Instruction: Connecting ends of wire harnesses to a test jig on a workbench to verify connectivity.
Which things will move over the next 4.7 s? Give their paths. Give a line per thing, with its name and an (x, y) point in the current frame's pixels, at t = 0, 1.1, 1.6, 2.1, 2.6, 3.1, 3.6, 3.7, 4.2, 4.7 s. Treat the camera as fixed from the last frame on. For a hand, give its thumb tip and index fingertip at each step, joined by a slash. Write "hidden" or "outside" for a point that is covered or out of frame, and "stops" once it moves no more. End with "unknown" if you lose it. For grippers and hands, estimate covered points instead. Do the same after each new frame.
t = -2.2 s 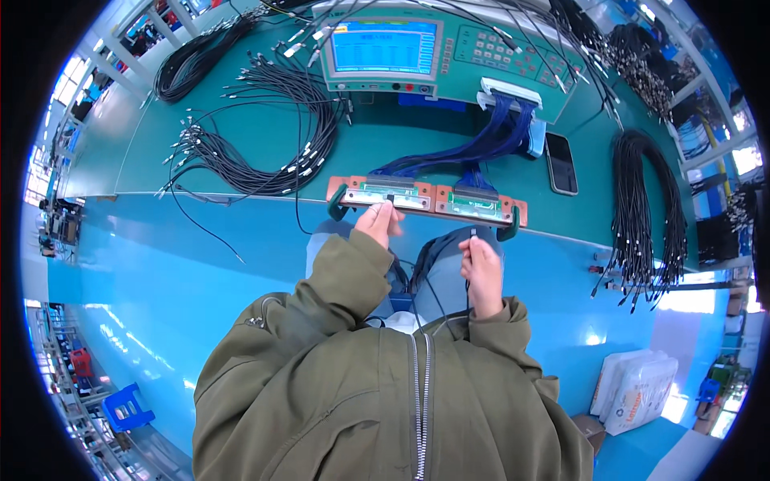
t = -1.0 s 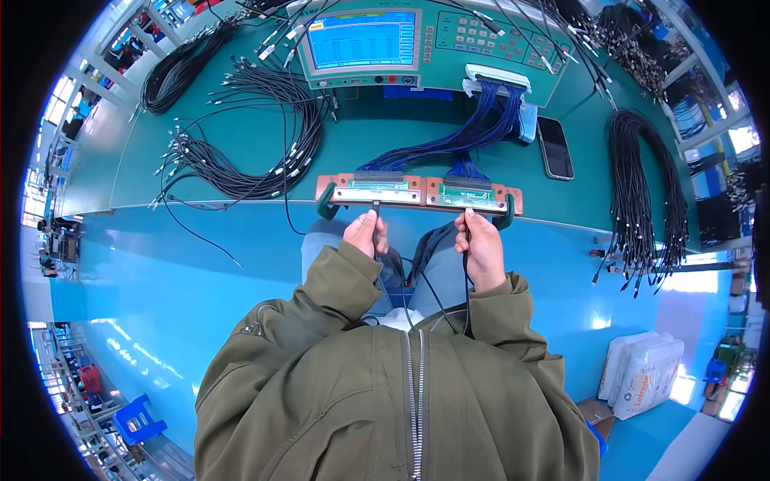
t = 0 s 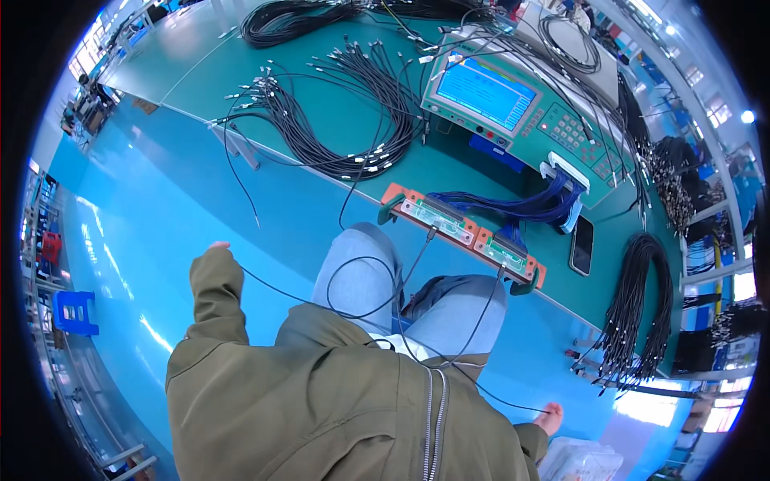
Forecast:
black cable with metal plugs: (403, 337) (403, 337) (403, 337) (403, 337) (403, 337) (427, 352) stops
black cable with metal plugs: hidden (417, 309) (380, 331) (384, 372) (416, 361) (433, 353) (441, 354) (440, 353) (436, 355) (433, 357)
left hand: (232, 247)/(224, 245) (357, 315)/(353, 324) (188, 228)/(192, 226) (228, 212)/(237, 208) (386, 230)/(391, 238) (420, 224)/(428, 237) (416, 248)/(421, 264) (415, 243)/(419, 260) (415, 236)/(420, 250) (414, 231)/(418, 246)
right hand: (551, 398)/(555, 391) (570, 285)/(547, 289) (621, 367)/(622, 362) (589, 347)/(589, 335) (511, 278)/(494, 280) (492, 287)/(478, 289) (494, 274)/(478, 277) (494, 274)/(478, 277) (497, 267)/(482, 272) (496, 274)/(480, 276)

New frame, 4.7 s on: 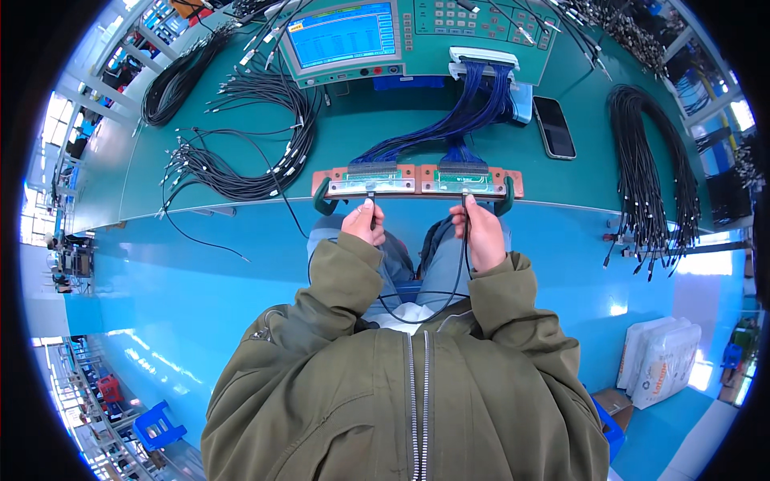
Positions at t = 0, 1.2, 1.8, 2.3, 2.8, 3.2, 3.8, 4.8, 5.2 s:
black cable with metal plugs: (439, 319) (380, 319) (380, 319) (380, 319) (418, 307) (423, 295) (418, 293) (420, 295) hidden
black cable with metal plugs: hidden (330, 261) (357, 323) (400, 309) (436, 322) (451, 313) (448, 313) (461, 321) (461, 321)
left hand: (367, 200)/(378, 212) (336, 234)/(340, 243) (198, 304)/(199, 304) (308, 229)/(313, 222) (370, 192)/(379, 205) (370, 214)/(380, 226) (367, 204)/(376, 217) (222, 277)/(220, 260) outside
right hand: (472, 203)/(458, 212) (442, 248)/(421, 233) (651, 268)/(648, 267) (531, 226)/(522, 224) (470, 215)/(458, 222) (468, 209)/(456, 218) (470, 200)/(457, 207) (601, 301)/(604, 295) (559, 258)/(560, 251)

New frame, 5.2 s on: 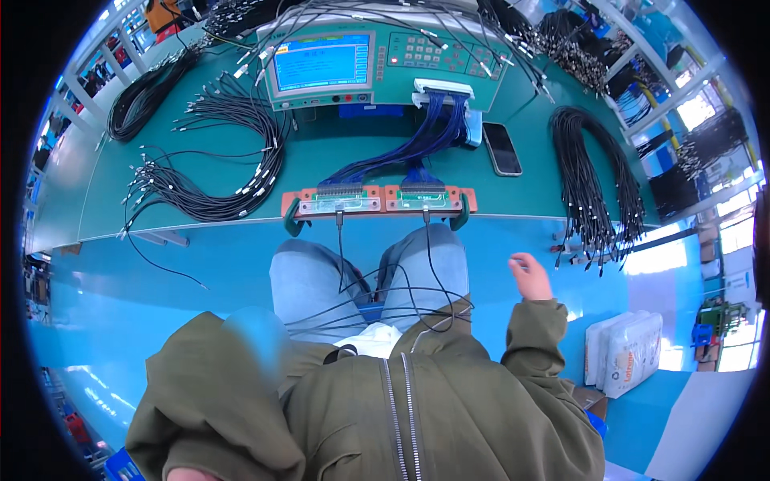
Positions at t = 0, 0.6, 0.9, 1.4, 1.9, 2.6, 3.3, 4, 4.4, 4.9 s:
black cable with metal plugs: (427, 325) (420, 308) (412, 313) (438, 252) (440, 251) hidden hidden hidden hidden hidden
small bunch of black cables: (367, 311) (367, 311) (367, 311) (367, 311) (367, 311) (454, 294) (593, 208) hidden hidden hidden
large U-shaped bundle of black cables: (571, 123) (571, 123) (571, 123) (571, 123) (571, 123) (571, 123) (571, 123) (571, 123) (586, 131) (606, 138)
right hand: (513, 264)/(514, 259) (444, 220)/(429, 225) (430, 224)/(418, 230) (591, 281)/(586, 277) (493, 306)/(518, 279) (534, 303)/(530, 292) (633, 311)/(630, 314) (576, 183)/(595, 171) (576, 170)/(578, 155) (586, 201)/(591, 183)

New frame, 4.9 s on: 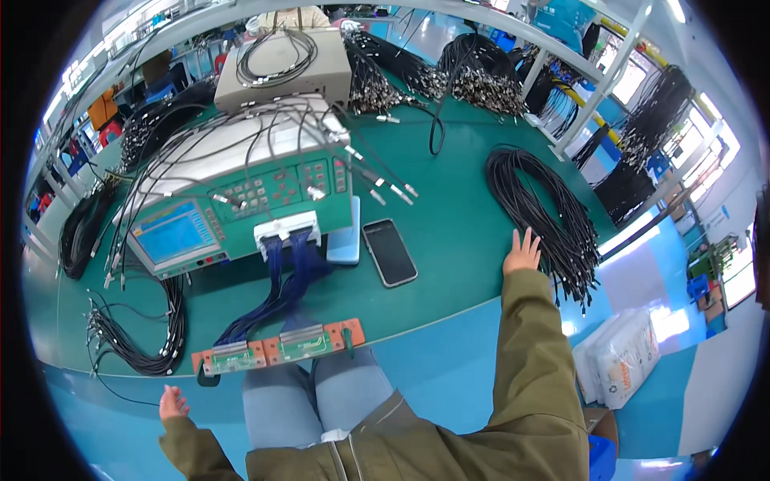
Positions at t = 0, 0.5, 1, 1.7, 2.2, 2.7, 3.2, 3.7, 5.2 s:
large U-shaped bundle of black cables: (517, 178) (488, 179) stops
black cable with white label: hidden (184, 369) (175, 379) (173, 433) (248, 478) (273, 458) (298, 444) (308, 446) (304, 445)
left hand: (165, 389)/(179, 393) (158, 364)/(175, 377) (152, 380)/(168, 401) (156, 426)/(161, 423) (112, 450)/(113, 452) (120, 461)/(117, 454) (234, 395)/(240, 398) (255, 377)/(264, 380) unknown
right hand: (513, 255)/(514, 233) (433, 416)/(433, 403) (217, 395)/(214, 399) (205, 409)/(204, 429) outside (519, 343)/(512, 336) (336, 373)/(329, 375) (321, 364)/(315, 373) (319, 364)/(313, 372)

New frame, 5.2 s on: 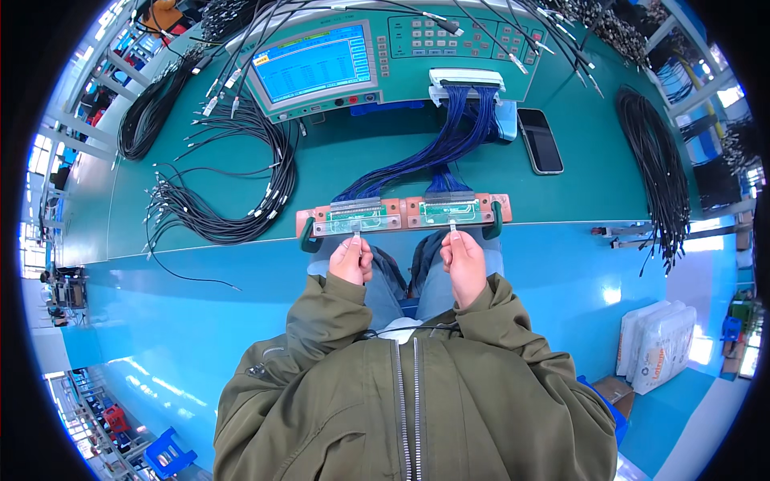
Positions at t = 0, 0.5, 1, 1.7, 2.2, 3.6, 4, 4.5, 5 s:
black cable with white label: hidden hidden (256, 236) (327, 332) (393, 338) (416, 346) stops
right hand: (454, 237)/(444, 245) (462, 236)/(455, 240) (502, 251)/(493, 250) (469, 297)/(446, 324) (667, 284)/(660, 288) (450, 236)/(440, 241) (451, 236)/(441, 241) (455, 235)/(446, 243) (456, 232)/(447, 240)

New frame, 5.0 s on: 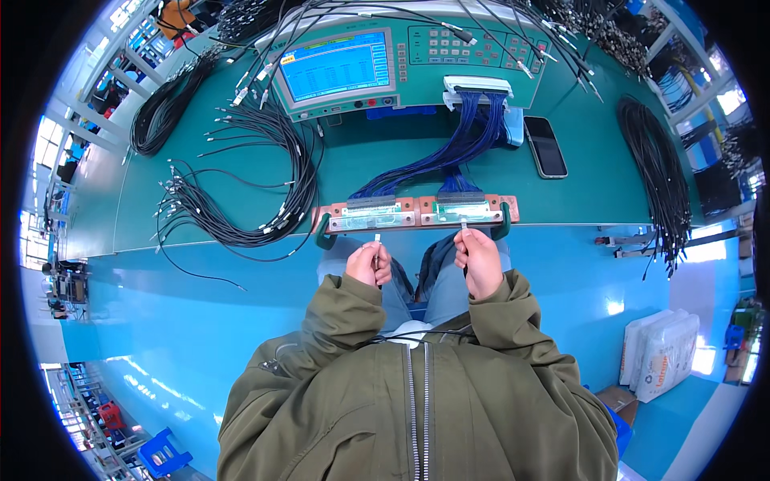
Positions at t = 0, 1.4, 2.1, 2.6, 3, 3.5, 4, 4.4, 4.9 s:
black cable with white label: (415, 335) (408, 357) stops
black cable with white label: (421, 339) (444, 341) (399, 387) stops
black cable with white label: (292, 253) (292, 253) (298, 237) (358, 415) (294, 461) (402, 336) (406, 368) (409, 369) (413, 332)
right hand: (466, 232)/(457, 240) (500, 248)/(490, 250) (532, 281)/(533, 273) (417, 291)/(382, 311) (629, 365)/(619, 374) (659, 315)/(656, 312) (662, 314)/(662, 305) (653, 307)/(654, 298) (484, 237)/(473, 248)

